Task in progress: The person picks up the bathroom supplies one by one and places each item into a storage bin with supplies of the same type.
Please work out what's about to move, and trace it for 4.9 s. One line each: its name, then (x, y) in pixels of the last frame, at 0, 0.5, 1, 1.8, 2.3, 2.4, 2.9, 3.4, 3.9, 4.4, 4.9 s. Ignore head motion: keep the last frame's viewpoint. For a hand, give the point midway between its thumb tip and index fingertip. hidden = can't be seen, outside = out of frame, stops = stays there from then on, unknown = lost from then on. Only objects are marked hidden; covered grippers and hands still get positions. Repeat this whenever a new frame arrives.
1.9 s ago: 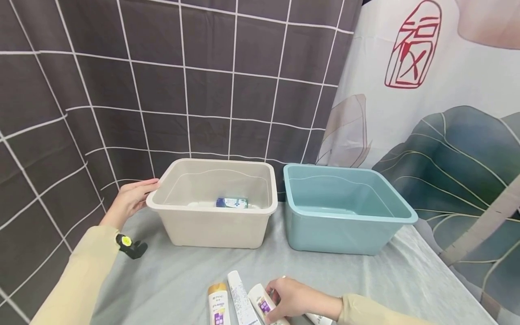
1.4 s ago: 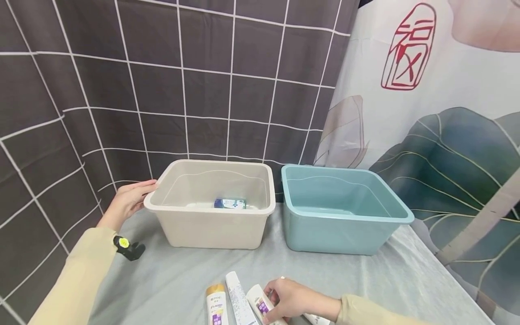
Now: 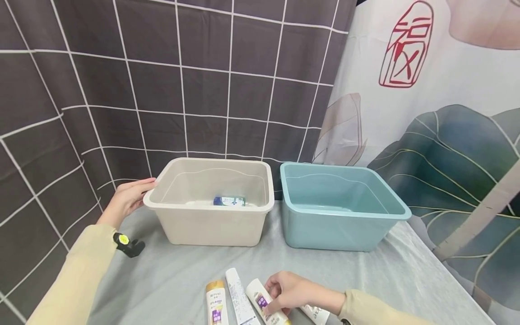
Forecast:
white shampoo bottle with gold cap: (267, 305) (270, 303) (273, 293) (275, 282) (274, 271) (273, 268) (271, 255) (267, 242) (264, 231) (263, 219) (259, 210)
right hand: (268, 309) (269, 302) (272, 292) (274, 277) (274, 267) (273, 264) (271, 251) (267, 239) (264, 228) (263, 215) (259, 205)

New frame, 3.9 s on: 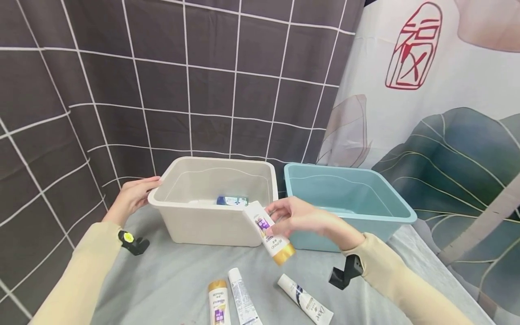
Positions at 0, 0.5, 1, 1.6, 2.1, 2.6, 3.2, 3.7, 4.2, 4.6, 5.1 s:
white shampoo bottle with gold cap: (269, 232) (268, 220) (264, 210) (258, 204) (253, 200) (250, 198) (247, 193) (244, 188) (243, 187) (241, 184) (238, 181)
right hand: (269, 228) (267, 216) (264, 206) (258, 199) (253, 195) (250, 193) (248, 188) (245, 185) (243, 184) (242, 181) (238, 178)

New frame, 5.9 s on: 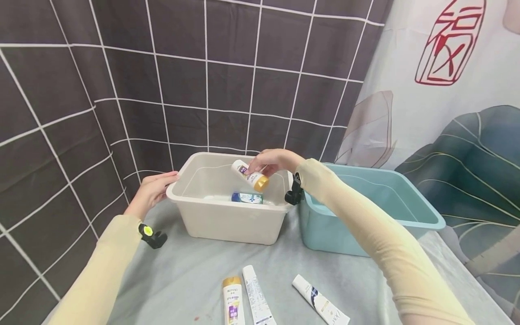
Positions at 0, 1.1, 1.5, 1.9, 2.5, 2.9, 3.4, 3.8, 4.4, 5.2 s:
white shampoo bottle with gold cap: (249, 175) (243, 178) (242, 181) (242, 184) (238, 192) (238, 195) (239, 201) hidden hidden hidden
right hand: (250, 173) (244, 177) (243, 180) (243, 183) (239, 191) (239, 198) (240, 205) (241, 211) stops

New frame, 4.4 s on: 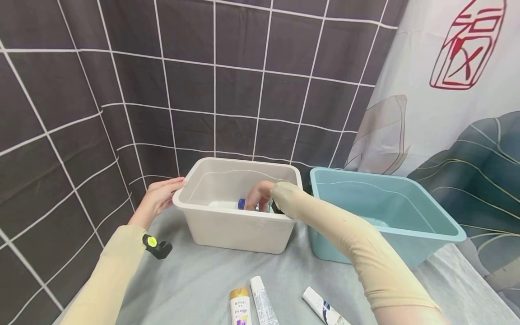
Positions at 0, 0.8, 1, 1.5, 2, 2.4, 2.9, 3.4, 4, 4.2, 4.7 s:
right hand: (249, 222) (247, 219) (247, 216) (250, 211) (254, 203) (254, 199) (255, 197) stops

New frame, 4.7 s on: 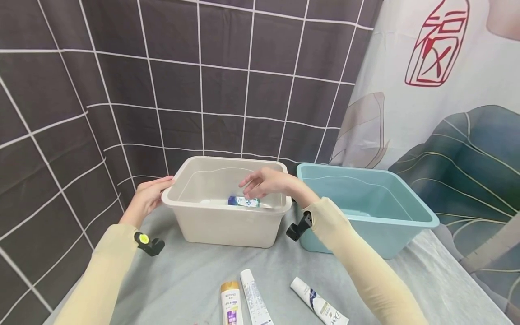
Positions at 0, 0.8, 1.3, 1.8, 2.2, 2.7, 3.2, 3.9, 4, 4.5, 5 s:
right hand: (246, 194) (249, 203) (250, 209) (250, 220) (250, 231) (250, 248) (251, 262) (250, 280) (250, 283) (247, 293) (243, 299)

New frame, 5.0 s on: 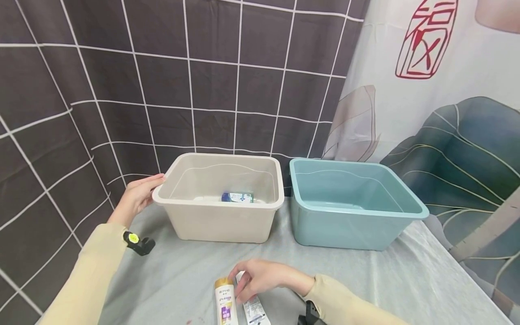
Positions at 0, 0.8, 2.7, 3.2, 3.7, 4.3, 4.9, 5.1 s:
white shampoo bottle with gold cap: (226, 305) (221, 306) hidden hidden (214, 316) (221, 315) (225, 306) (226, 303)
right hand: (237, 295) (226, 296) unknown

